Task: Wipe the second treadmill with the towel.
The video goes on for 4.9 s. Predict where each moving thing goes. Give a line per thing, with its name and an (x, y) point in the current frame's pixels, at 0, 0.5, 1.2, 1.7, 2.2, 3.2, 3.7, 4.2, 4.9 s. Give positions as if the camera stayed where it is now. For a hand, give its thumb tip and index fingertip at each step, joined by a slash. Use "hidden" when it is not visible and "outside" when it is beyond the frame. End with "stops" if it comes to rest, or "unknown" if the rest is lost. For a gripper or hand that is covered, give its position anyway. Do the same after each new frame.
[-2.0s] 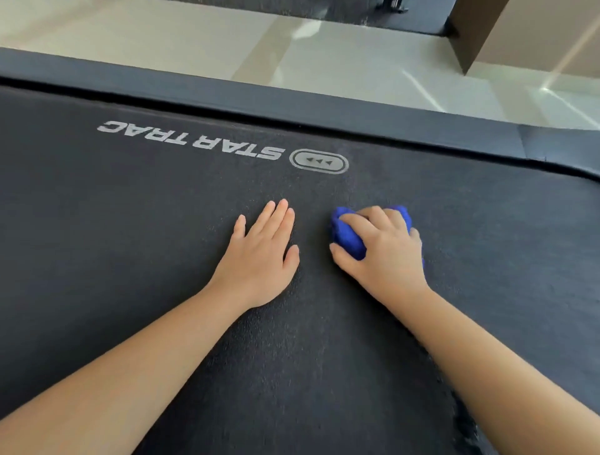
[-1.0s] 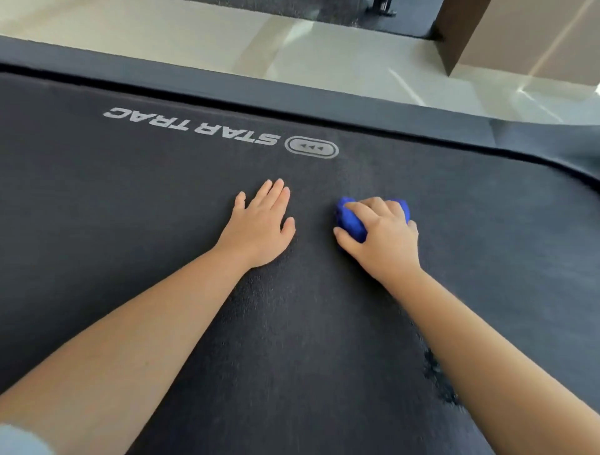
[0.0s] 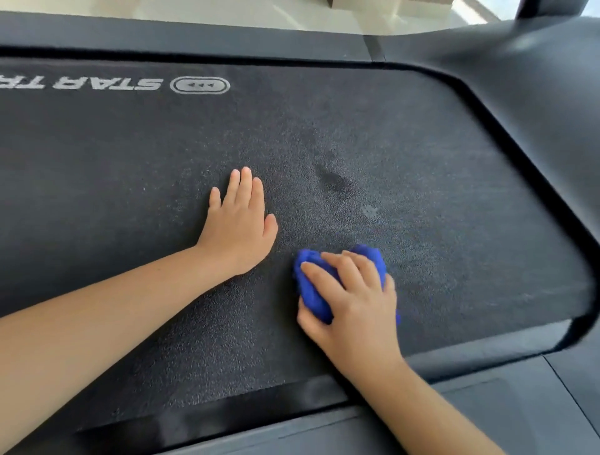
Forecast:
blue towel: (330, 281) (463, 279) (530, 277) (381, 291) (340, 183) (306, 149) (320, 189) (317, 170) (280, 91)
left hand: (268, 212)/(253, 173) (268, 210)/(253, 174) (268, 211)/(253, 175) (275, 203)/(261, 172) (279, 189)/(259, 153) (279, 188)/(260, 152) (280, 189)/(259, 151) (279, 189)/(261, 152) (274, 140)/(254, 117)
right hand: (305, 299)/(309, 266) (443, 286)/(441, 260) (511, 283)/(506, 255) (358, 312)/(353, 275) (325, 191)/(318, 172) (289, 158)/(286, 140) (306, 196)/(299, 177) (301, 178)/(297, 161) (266, 95)/(263, 82)

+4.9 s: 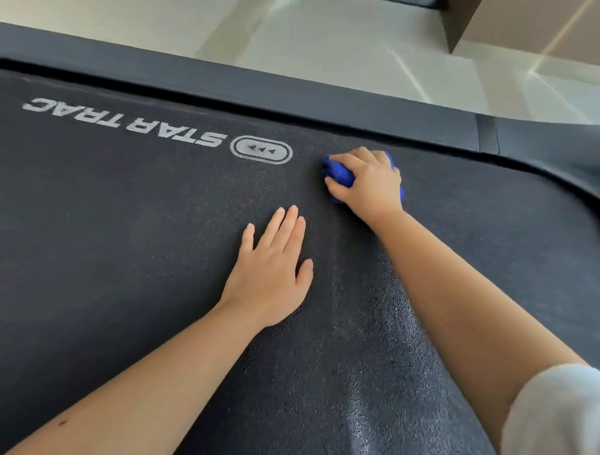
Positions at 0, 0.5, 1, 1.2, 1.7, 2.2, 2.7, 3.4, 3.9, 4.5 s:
blue towel: (346, 174) (408, 162) (345, 156) (413, 166) (400, 206) (502, 244) (462, 188) (450, 187) (535, 221) (567, 277)
left hand: (309, 255)/(300, 208) (310, 256)/(302, 206) (308, 258)/(296, 222) (311, 258)/(302, 209) (305, 250)/(299, 210) (423, 298)/(398, 246) (404, 294)/(385, 258) (403, 292)/(386, 255) (426, 298)/(402, 247) (411, 290)/(403, 241)
right hand: (327, 176)/(330, 158) (393, 163)/(399, 146) (331, 160)/(333, 142) (396, 169)/(402, 151) (384, 210)/(390, 189) (487, 246)/(489, 225) (449, 188)/(451, 168) (437, 192)/(441, 171) (520, 222)/(529, 204) (537, 279)/(549, 256)

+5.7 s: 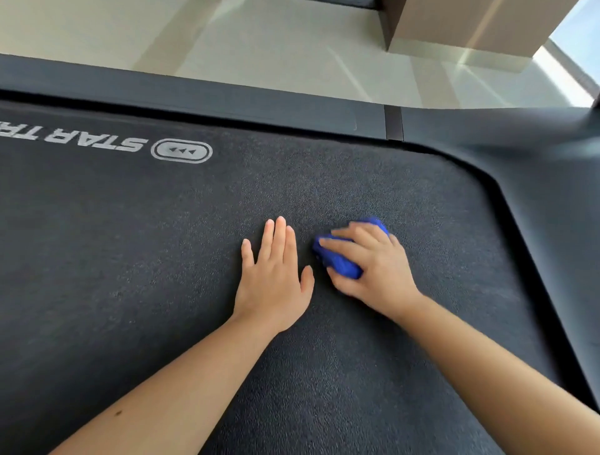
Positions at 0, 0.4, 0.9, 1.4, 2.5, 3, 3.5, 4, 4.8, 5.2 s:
blue towel: (345, 257) (347, 262) (389, 234) (421, 338) (478, 262) (489, 291) outside (433, 374) outside outside
left hand: (306, 262)/(286, 219) (304, 259)/(287, 219) (303, 259)/(287, 220) (340, 285)/(327, 252) (358, 302)/(346, 256) (357, 302)/(345, 256) (354, 317)/(347, 270) (330, 398)/(322, 332) (308, 408)/(295, 347) (330, 434)/(330, 371)
right hand: (327, 266)/(320, 240) (332, 274)/(327, 246) (370, 242)/(373, 216) (403, 350)/(396, 312) (457, 270)/(462, 246) (471, 299)/(466, 272) outside/(492, 434) (412, 385)/(415, 345) outside/(332, 426) outside

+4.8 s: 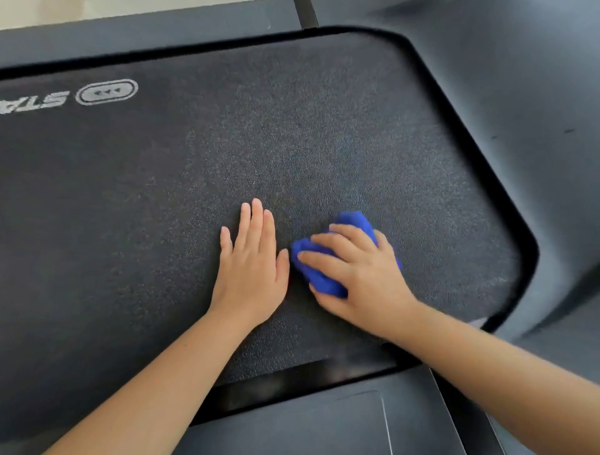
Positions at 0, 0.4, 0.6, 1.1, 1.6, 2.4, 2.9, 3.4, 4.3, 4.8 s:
blue towel: (330, 263) (406, 273) (418, 271) (455, 272) (429, 194) (381, 195) (350, 140) (286, 204) (236, 278) (19, 432)
left hand: (282, 250)/(264, 219) (303, 259)/(295, 225) (305, 260)/(290, 223) (305, 259)/(292, 221) (304, 257)/(293, 220) (298, 254)/(282, 220) (297, 252)/(282, 217) (214, 296)/(192, 260) (184, 328)/(170, 282) outside
right hand: (312, 284)/(302, 251) (386, 283)/(381, 252) (394, 281)/(392, 248) (432, 283)/(430, 248) (415, 206)/(414, 181) (366, 207)/(365, 181) (338, 144)/(339, 122) (275, 221)/(263, 197) (218, 299)/(217, 264) outside

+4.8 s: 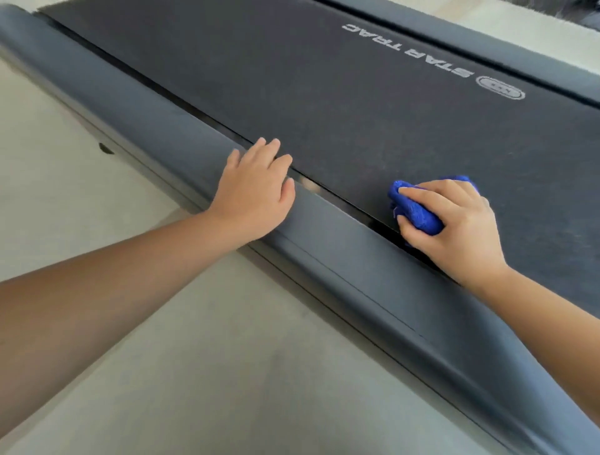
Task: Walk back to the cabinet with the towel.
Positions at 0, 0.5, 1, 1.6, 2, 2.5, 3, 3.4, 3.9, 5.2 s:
blue towel: (422, 210) (124, 180) outside hidden hidden hidden hidden hidden hidden hidden
left hand: (285, 175)/(283, 155) (22, 221)/outside outside unknown
right hand: (403, 214)/(400, 193) (102, 193)/(97, 171) outside unknown

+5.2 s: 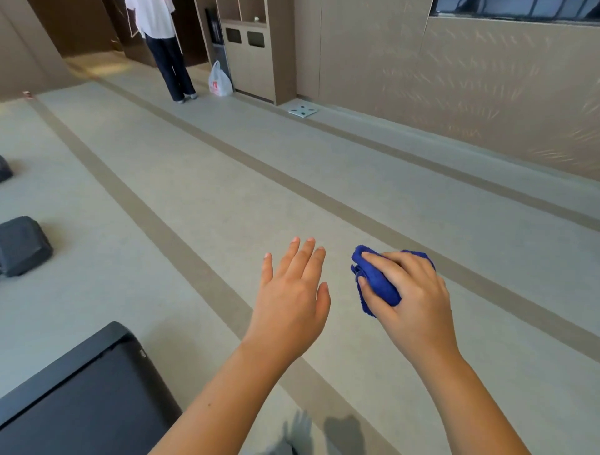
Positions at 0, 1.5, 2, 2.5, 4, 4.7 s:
blue towel: (381, 280) (275, 74) (246, 57) (244, 44) (238, 25) (231, 17)
left hand: (322, 286)/(318, 261) (259, 83)/(259, 84) (230, 68)/(229, 63) (230, 53)/(229, 49) (230, 26)/(230, 24) (225, 18)/(225, 15)
right hand: (364, 277)/(363, 257) (270, 71)/(271, 72) (241, 55)/(243, 56) (240, 41)/(242, 43) (235, 24)/(237, 25) (229, 15)/(231, 16)

